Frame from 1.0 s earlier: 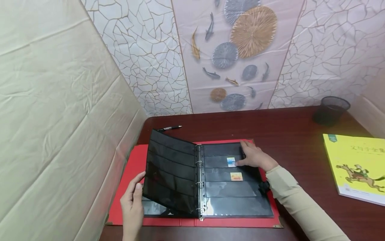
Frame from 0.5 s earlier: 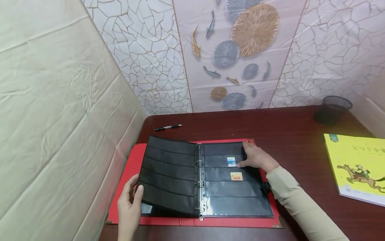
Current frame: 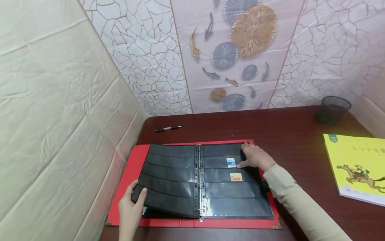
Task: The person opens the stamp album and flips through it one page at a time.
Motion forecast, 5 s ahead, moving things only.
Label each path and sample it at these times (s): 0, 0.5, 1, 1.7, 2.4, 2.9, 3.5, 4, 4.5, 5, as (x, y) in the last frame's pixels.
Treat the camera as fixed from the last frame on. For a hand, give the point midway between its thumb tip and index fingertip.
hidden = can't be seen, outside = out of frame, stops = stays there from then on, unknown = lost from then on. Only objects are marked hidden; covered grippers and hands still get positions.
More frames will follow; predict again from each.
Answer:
black album page with blue and orange stamps: (235, 180) (235, 180) (235, 180) (235, 180) (234, 178) (234, 176) (231, 172) (230, 169) (222, 165) (211, 163)
left hand: (146, 182) (149, 192) (156, 199) (157, 203) (156, 199) (157, 199) (158, 193) (164, 182) (176, 165) (187, 154)
right hand: (242, 156) (241, 158) (242, 160) (242, 153) (255, 157) (259, 163) (253, 153) (250, 148) (237, 141) (220, 136)

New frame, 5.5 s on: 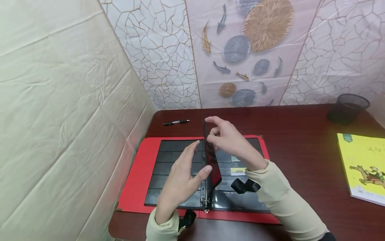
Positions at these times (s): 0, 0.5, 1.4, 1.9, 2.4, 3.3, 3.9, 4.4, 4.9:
black album page with blue and orange stamps: (209, 158) (200, 158) (188, 160) (186, 162) (182, 164) (176, 170) (176, 172) stops
left hand: (209, 151) (205, 155) (183, 163) (180, 163) (174, 165) (157, 168) (155, 171) (155, 177) (157, 180)
right hand: (211, 129) (201, 131) (224, 140) (236, 143) (246, 149) (253, 152) (252, 152) (251, 155) (252, 149)

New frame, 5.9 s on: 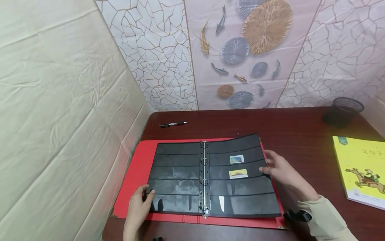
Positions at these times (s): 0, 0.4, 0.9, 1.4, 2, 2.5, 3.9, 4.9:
black album page with green and yellow stamps: (239, 177) (240, 175) (236, 170) (230, 165) (221, 164) (206, 166) (194, 162) (178, 169)
left hand: (155, 186) (156, 186) (156, 179) (170, 166) (190, 155) (199, 151) (192, 160) (163, 165)
right hand: (264, 159) (266, 162) (260, 153) (246, 141) (226, 135) (203, 136) (234, 148) (237, 156)

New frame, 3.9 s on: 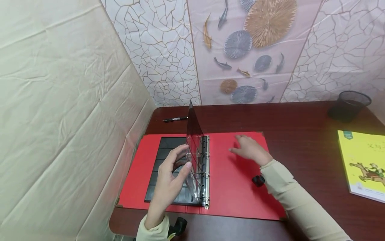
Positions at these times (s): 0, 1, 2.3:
black album page with green and yellow stamps: (196, 155) (180, 162) (178, 171)
left hand: (194, 153) (166, 158) (156, 174)
right hand: (236, 143) (239, 151) (240, 150)

